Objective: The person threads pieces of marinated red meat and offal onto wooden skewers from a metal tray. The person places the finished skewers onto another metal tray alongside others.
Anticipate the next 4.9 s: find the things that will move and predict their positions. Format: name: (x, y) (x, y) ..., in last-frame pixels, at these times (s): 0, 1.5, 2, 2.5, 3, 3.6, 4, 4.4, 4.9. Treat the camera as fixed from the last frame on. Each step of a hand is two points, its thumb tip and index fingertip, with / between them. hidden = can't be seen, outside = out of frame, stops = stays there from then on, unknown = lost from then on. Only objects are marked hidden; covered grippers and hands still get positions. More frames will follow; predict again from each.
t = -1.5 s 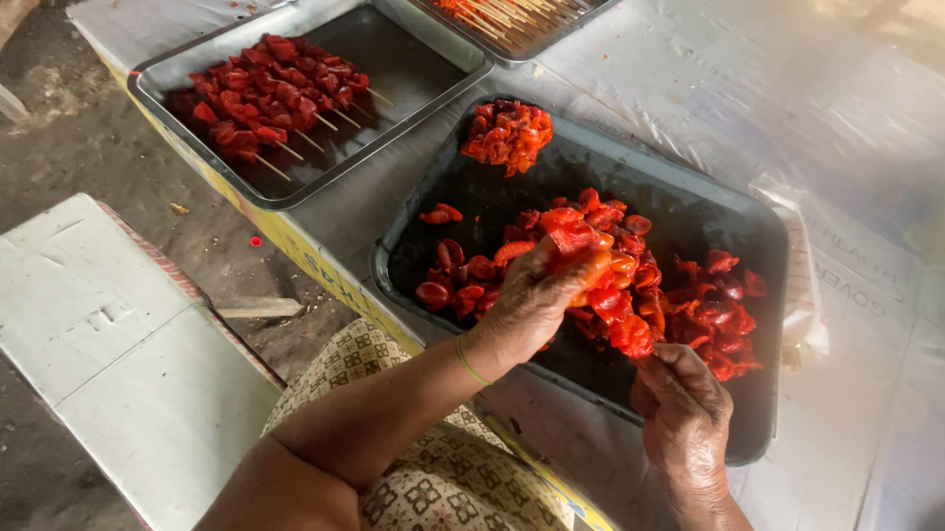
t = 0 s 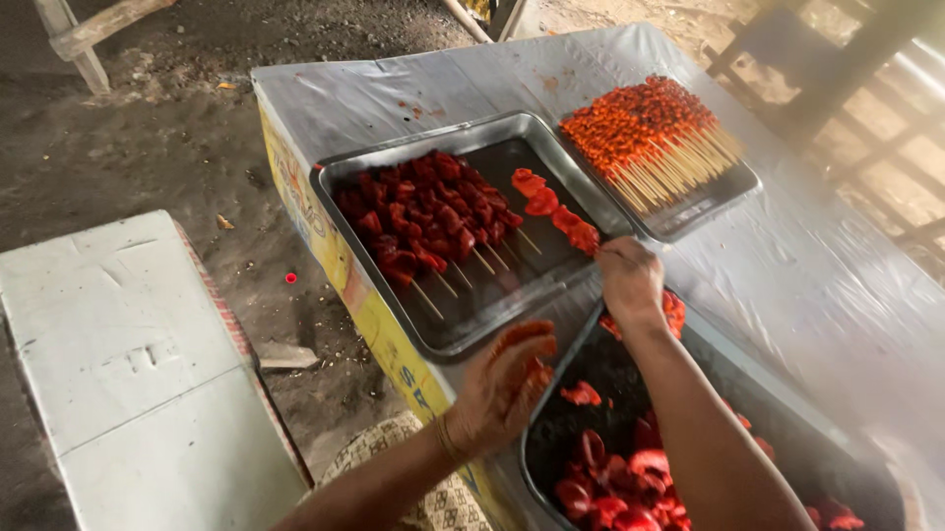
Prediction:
wooden skewer loaded with red meat: (558, 214) (525, 167) stops
left hand: (544, 372)/(550, 341) (544, 357)/(548, 325) (598, 244)/(605, 234) (546, 197)/(542, 169) (571, 210)/(584, 171) (708, 448)/(717, 406) (704, 427)/(713, 425) (715, 429)/(713, 414) outside
right hand: (603, 259)/(600, 256) (602, 260)/(606, 240) (866, 527)/(862, 502) outside outside outside outside outside outside

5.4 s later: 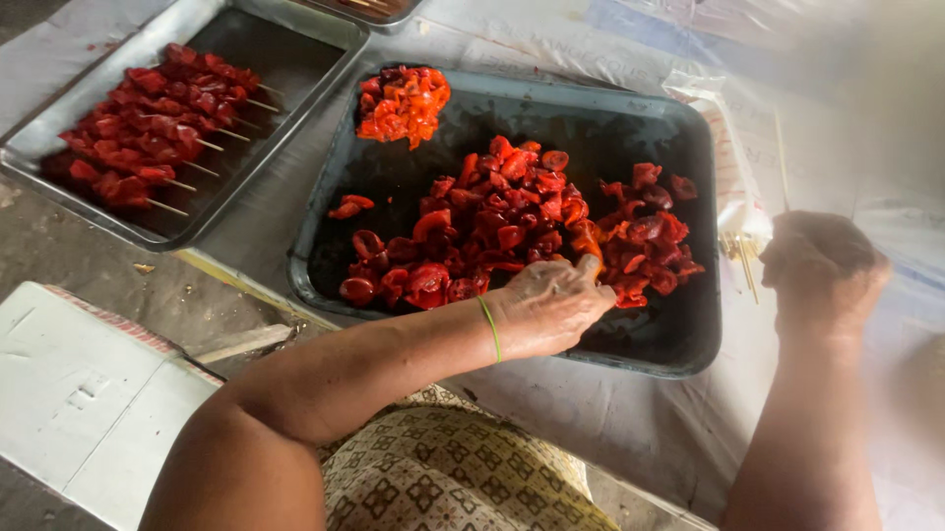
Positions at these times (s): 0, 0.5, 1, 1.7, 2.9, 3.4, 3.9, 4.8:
thin wooden skewer: (783, 174) (799, 164) (806, 154) (790, 163) (798, 171) (796, 173) (809, 174) (798, 183)
left hand: (578, 310)/(585, 301) (553, 144)/(564, 146) (654, 182)/(677, 174) (661, 208)/(667, 197) (546, 115)/(526, 102) (644, 294)/(621, 231) (531, 49)/(541, 53) (512, 51)/(521, 52)
right hand: (787, 240)/(776, 241) (807, 228)/(797, 222) (810, 222)/(802, 216) (801, 230)/(786, 231) (801, 239)/(790, 244) (805, 247)/(793, 238) (811, 243)/(798, 254) (824, 245)/(799, 248)

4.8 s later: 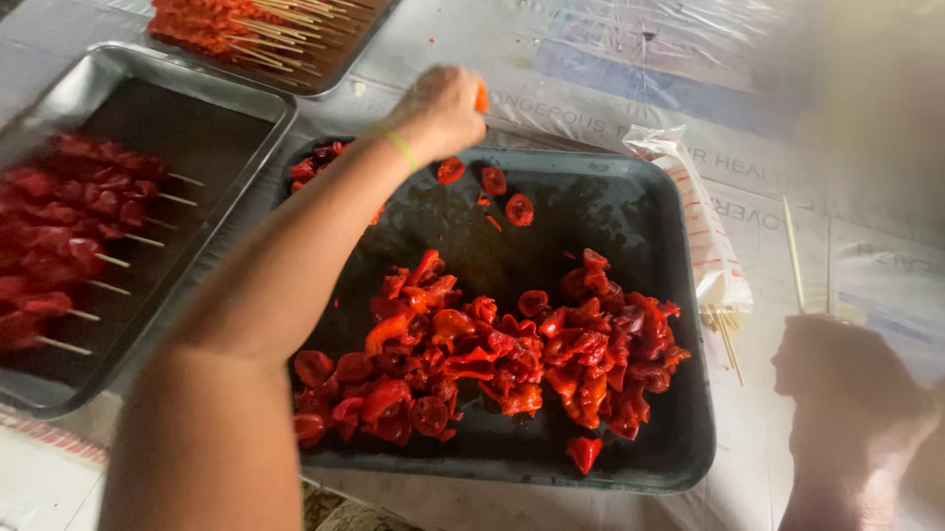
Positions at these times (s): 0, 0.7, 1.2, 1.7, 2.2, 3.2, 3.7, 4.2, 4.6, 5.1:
thin wooden skewer: (796, 265) (798, 266) (818, 264) (815, 272) (728, 278) (518, 359) (517, 362) (518, 366) (514, 361) (524, 367)
round red offal slice: (518, 209) (518, 209) (518, 209) (508, 216) (494, 223) (416, 313) (427, 319) (430, 320) (444, 322) (473, 340)
left hand: (463, 114)/(472, 111) (541, 307)/(550, 306) (505, 199)/(511, 203) (531, 219)/(535, 213) (502, 216)/(502, 212) (391, 307)/(402, 278) (412, 318)/(422, 283) (416, 317)/(425, 285) (433, 322)/(440, 292) (459, 343)/(466, 308)
right hand: (833, 343)/(803, 339) (826, 344)/(799, 353) (831, 351)/(818, 346) (825, 358)/(819, 348) (747, 377)/(733, 375) (599, 436)/(582, 421) (595, 437)/(580, 425) (596, 441)/(580, 429) (584, 440)/(571, 426) (584, 440)/(569, 426)

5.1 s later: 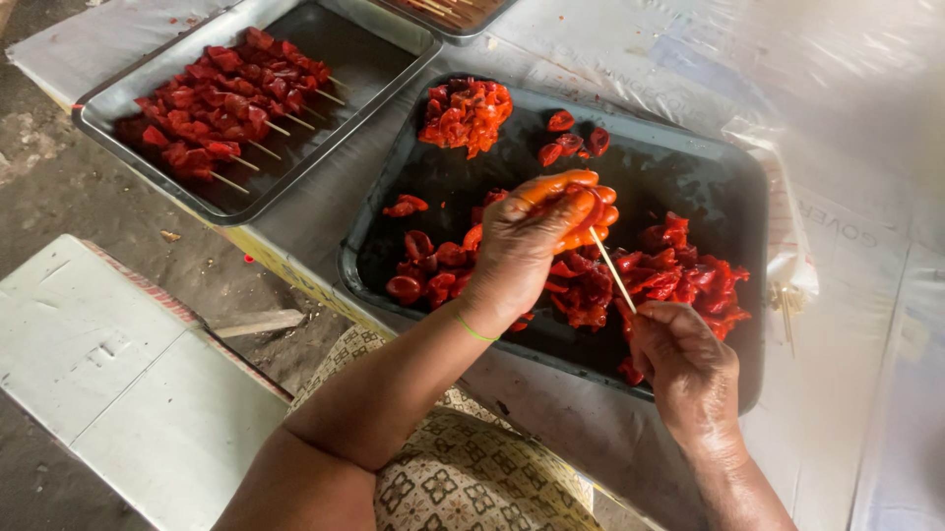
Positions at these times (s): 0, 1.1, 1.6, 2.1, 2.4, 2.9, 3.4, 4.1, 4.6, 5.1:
thin wooden skewer: (607, 260) (838, 204) (810, 188) (750, 196) (661, 218) (652, 215) (650, 219) (674, 216) (848, 198) (789, 193)
round red offal slice: (585, 205) (818, 273) (802, 267) (754, 269) (692, 287) (682, 287) (675, 293) (690, 288) (831, 273) (788, 268)
dark red oval offal slice: hidden hidden hidden (604, 135) (604, 119) (621, 130) (633, 148) (687, 250) (838, 234) (789, 229)
small dark red offal piece: (598, 140) (598, 140) (598, 140) (598, 140) (598, 140) (598, 140) (598, 140) (598, 140) (598, 140) (634, 198)
left hand: (578, 198)/(587, 177) (651, 142)/(650, 129) (576, 143)/(576, 141) (619, 137)/(614, 140) (608, 103)/(619, 107) (621, 113)/(634, 104) (637, 132)/(648, 125) (687, 245)/(701, 229) (602, 135)/(598, 136) (626, 187)/(630, 188)
right hand: (647, 324)/(635, 314) (815, 320)/(806, 316) (803, 301)/(800, 306) (767, 302)/(754, 298) (713, 315)/(694, 313) (702, 315)/(682, 313) (693, 321)/(675, 311) (701, 313)/(684, 303) (838, 301)/(827, 303) (798, 299)/(786, 305)

